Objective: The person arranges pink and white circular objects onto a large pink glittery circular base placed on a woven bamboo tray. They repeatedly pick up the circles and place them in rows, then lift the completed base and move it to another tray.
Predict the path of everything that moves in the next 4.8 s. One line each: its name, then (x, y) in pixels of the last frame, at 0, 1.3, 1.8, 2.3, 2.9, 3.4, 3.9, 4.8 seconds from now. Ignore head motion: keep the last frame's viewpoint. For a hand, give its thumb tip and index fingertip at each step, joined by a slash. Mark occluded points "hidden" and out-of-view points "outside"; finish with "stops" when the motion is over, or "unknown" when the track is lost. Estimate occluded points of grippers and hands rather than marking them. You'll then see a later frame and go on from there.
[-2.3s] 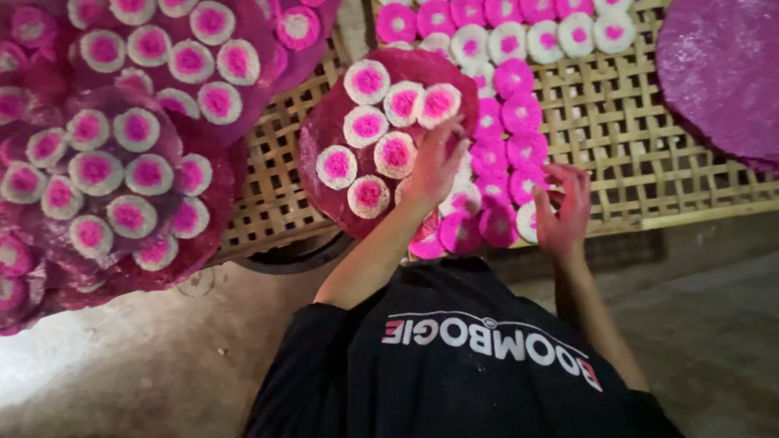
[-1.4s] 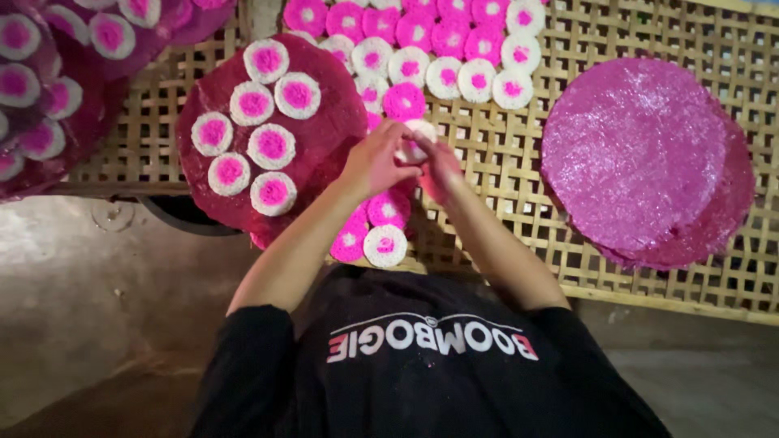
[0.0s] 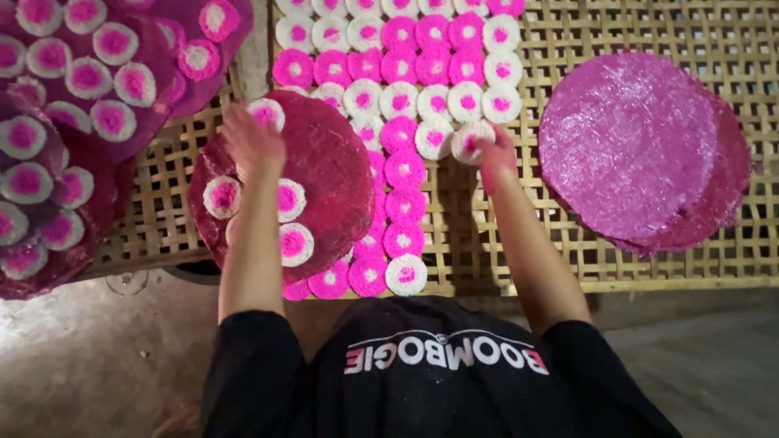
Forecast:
white disc with pink center: (471, 142) (446, 129) stops
white disc with pink center: (264, 117) (518, 142) (470, 135) (375, 175) stops
white disc with pink center: (239, 158) (239, 158) (239, 158) (255, 144) (391, 173) (388, 178) stops
white disc with pink center: (286, 200) (286, 200) (286, 200) (286, 200) (286, 200) (235, 208) (340, 207) (399, 209)
white disc with pink center: (292, 243) (292, 243) (292, 243) (292, 243) (292, 243) (292, 243) (292, 243) (257, 242)
left hand: (271, 116)/(235, 101) (440, 164)/(439, 144) (227, 175)/(206, 161) (277, 147)/(263, 138) (248, 194)/(229, 170) (243, 199)/(231, 186) (369, 216)/(361, 192) (252, 237)/(240, 209)
right hand: (473, 138)/(479, 120) (503, 142)/(514, 129) (492, 125)/(515, 108) (357, 182)/(354, 171) (406, 171)/(412, 154) (408, 170)/(412, 155) (410, 186)/(393, 194) (419, 194)/(429, 176)

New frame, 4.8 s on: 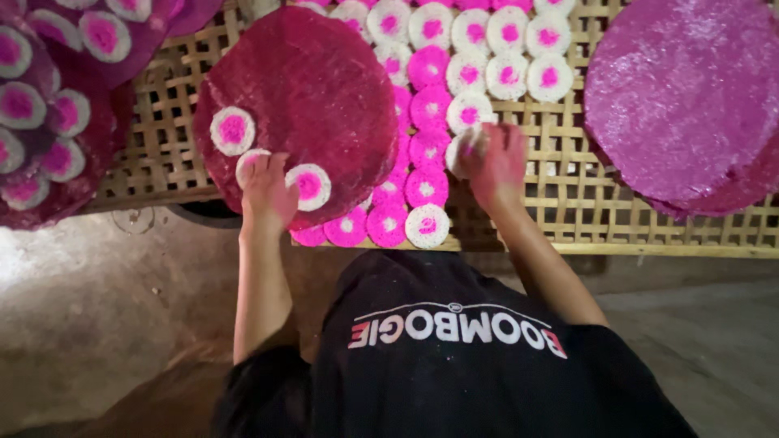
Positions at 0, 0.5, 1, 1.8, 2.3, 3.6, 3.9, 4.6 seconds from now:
dark red round sheet: (296, 117) (296, 117) (296, 117) (296, 117) (296, 117) (296, 117) (296, 117) (537, 43)
white disc with pink center: (307, 186) (387, 195) (453, 180) (465, 184) (474, 188) stops
white disc with pink center: (253, 168) (253, 168) (249, 162) (470, 176) (456, 211) (479, 221) stops
white disc with pink center: (232, 130) (232, 130) (232, 130) (232, 130) (222, 112) (516, 116) hidden hidden
left hand: (296, 184)/(285, 154) (382, 211)/(381, 187) (244, 164)/(220, 147) (336, 137)/(321, 108) (235, 135)/(215, 117) (426, 165)/(425, 149) (391, 173)/(384, 153) (353, 160)/(349, 137)
right hand: (472, 147)/(486, 126) (408, 183)/(389, 192) (459, 187)/(464, 168) (480, 181)/(475, 167) (462, 211)/(469, 192) (514, 118)/(530, 102) (463, 119)/(477, 91) (644, 72)/(652, 69)

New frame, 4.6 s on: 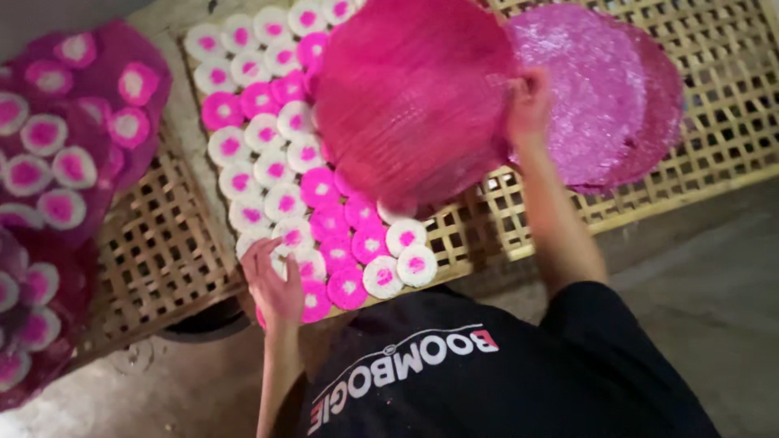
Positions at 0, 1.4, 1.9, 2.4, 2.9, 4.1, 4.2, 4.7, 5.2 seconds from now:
dark red round sheet: (414, 97) (565, 84) outside (732, 98) hidden hidden hidden hidden hidden
stack of glittery pink round sheets: (587, 97) (557, 103) (738, 2) (729, 101) hidden hidden hidden hidden hidden
translucent purple round sheet: (43, 168) (43, 168) (43, 168) (43, 168) (43, 168) (68, 308) (60, 314) (71, 332) (46, 362)
white disc with pink center: (43, 135) (43, 135) (43, 135) (43, 135) (43, 135) (144, 238) (138, 237) (188, 247) (188, 245)
white disc with pink center: hidden hidden hidden hidden (33, 315) (27, 292) (14, 302) (46, 311) (30, 335)
white disc with pink center: (73, 167) (73, 167) (73, 167) (73, 167) (73, 167) (135, 297) (125, 304) (137, 331) (116, 353)
white disc with pink center: (24, 174) (24, 174) (24, 174) (24, 174) (24, 174) (131, 265) (133, 268) (186, 263) (199, 262)
white disc with pink center: hidden hidden hidden hidden (14, 389) (11, 355) (0, 365) (28, 364) (19, 385)
white disc with pink center: hidden hidden hidden hidden (52, 413) (75, 369) (65, 379) (79, 391) (66, 412)
white disc with pink center: (61, 208) (61, 208) (61, 208) (61, 208) (61, 208) (125, 338) (117, 348) (122, 370) (104, 397)
left hand: (293, 257)/(280, 240) (342, 220)/(332, 206) (343, 220)/(335, 201) (333, 229)/(320, 213) (232, 366)/(208, 366) (55, 346)/(34, 349) (45, 347)/(35, 342) (79, 358)/(57, 353) (78, 352)/(67, 347)
right hand: (515, 83)/(520, 79) (614, 94)/(624, 75) outside (687, 79)/(718, 68) (279, 230)/(270, 225) (173, 220)/(184, 212) (183, 213)/(192, 212) (253, 223)/(266, 220) (245, 229)/(248, 215)

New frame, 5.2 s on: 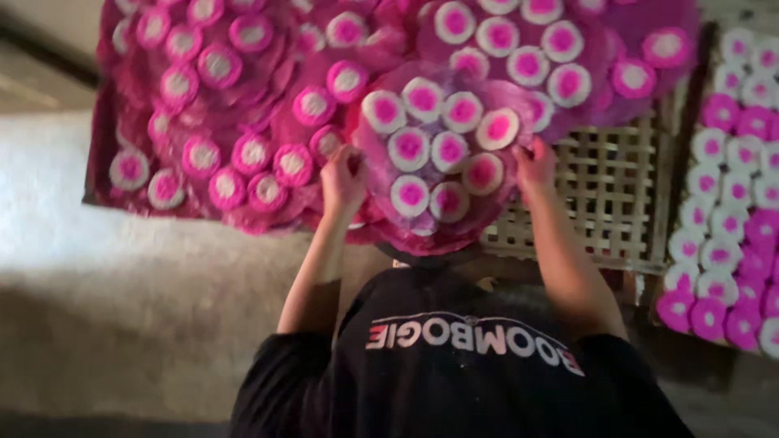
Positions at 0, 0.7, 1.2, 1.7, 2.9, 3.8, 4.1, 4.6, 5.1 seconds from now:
translucent purple round sheet: (436, 144) (718, 176) (585, 179) stops
dark red round sheet with discs: (433, 161) outside outside outside outside hidden hidden hidden hidden
white disc with pink center: (497, 128) outside (753, 215) (684, 219) (710, 203) stops
white disc with pink center: (461, 112) outside outside outside outside (694, 239) (668, 225) stops
white disc with pink center: (483, 173) outside outside outside outside (594, 231) (721, 260) (667, 263) (672, 257)
white disc with pink center: (449, 151) (724, 185) (567, 180) (567, 180) (567, 180) (567, 180) (567, 180) (567, 180) (554, 170)
white disc with pink center: (422, 99) (689, 120) (550, 131) stops
white disc with pink center: (383, 111) (690, 97) (580, 114) stops
white disc with pink center: (409, 148) (672, 149) (540, 139) stops
white disc with pink center: (410, 195) (698, 197) (583, 158) stops
white disc with pink center: (448, 202) (723, 237) (565, 193) stops
left hand: (361, 159)/(359, 150) (656, 111)/(668, 84) (717, 163)/(728, 145) (713, 203)/(724, 187) (769, 243)/(761, 222) (547, 214)/(535, 206) (682, 272)/(670, 248) (544, 184)/(535, 158) (552, 173)/(540, 164)
right hand: (515, 146)/(521, 137) outside outside (715, 239)/(718, 232) (772, 221)/(740, 220) (707, 233)/(716, 214) (691, 245)/(653, 253) (673, 266)/(675, 247) (692, 251)/(704, 230)

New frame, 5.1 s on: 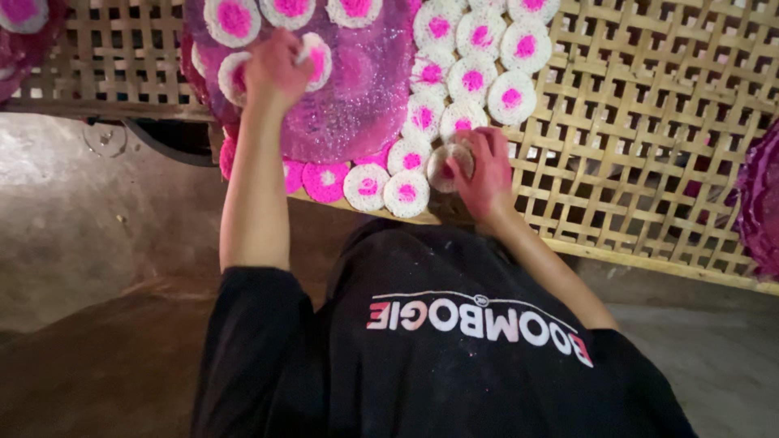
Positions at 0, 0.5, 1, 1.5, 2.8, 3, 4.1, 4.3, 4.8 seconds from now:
white disc with pink center: (312, 61) (439, 187) (423, 207) (419, 206) (460, 212) stops
white disc with pink center: (354, 7) hidden hidden hidden (496, 154) (497, 157) (504, 145) stops
white disc with pink center: outside outside outside outside outside outside (515, 113) (521, 159) (485, 179)
white disc with pink center: (287, 7) (287, 7) (287, 7) (287, 7) (287, 7) (287, 7) (287, 7) (287, 7) (264, 17)
left hand: (312, 66)/(299, 52) (431, 177)/(427, 163) (413, 204)/(408, 192) (413, 195)/(409, 187) (438, 83)/(434, 63) (361, 17)/outside (485, 115)/(488, 81) (392, 41)/(380, 1) (263, 10)/outside
right hand: (447, 160)/(456, 135) (456, 184)/(448, 168) (436, 204)/(450, 182) (441, 167)/(454, 158) (511, 154)/(509, 139) (504, 155)/(511, 147) (532, 104)/(514, 99) (521, 154)/(528, 136) (482, 177)/(493, 157)

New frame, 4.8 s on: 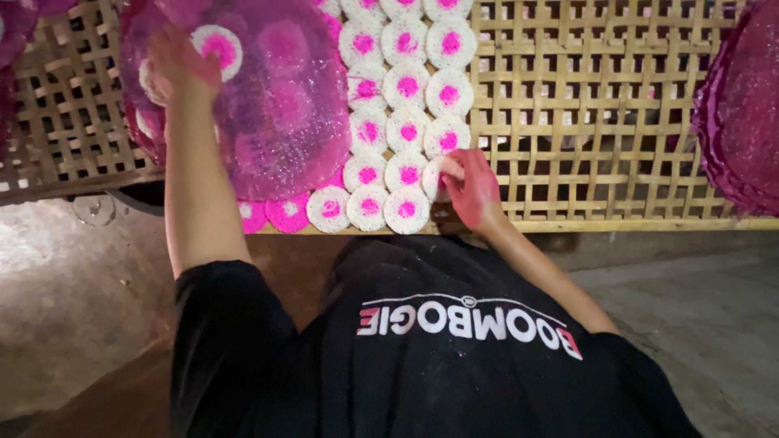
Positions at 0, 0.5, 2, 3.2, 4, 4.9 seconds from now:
translucent purple round sheet: (236, 90) (236, 90) (252, 66) (509, 109) stops
white disc with pink center: (215, 52) (425, 138) (442, 204) stops
white disc with pink center: (155, 80) (155, 80) (155, 80) outside outside outside
white disc with pink center: (193, 128) (193, 128) (193, 128) (490, 55) outside outside
left hand: (213, 46)/(173, 22) (411, 153)/(402, 129) (325, 79)/(317, 74) (463, 78)/(450, 51) outside (524, 0)/outside
right hand: (445, 176)/(452, 154) (460, 124)/(429, 124) (484, 154)/(489, 138) outside outside outside

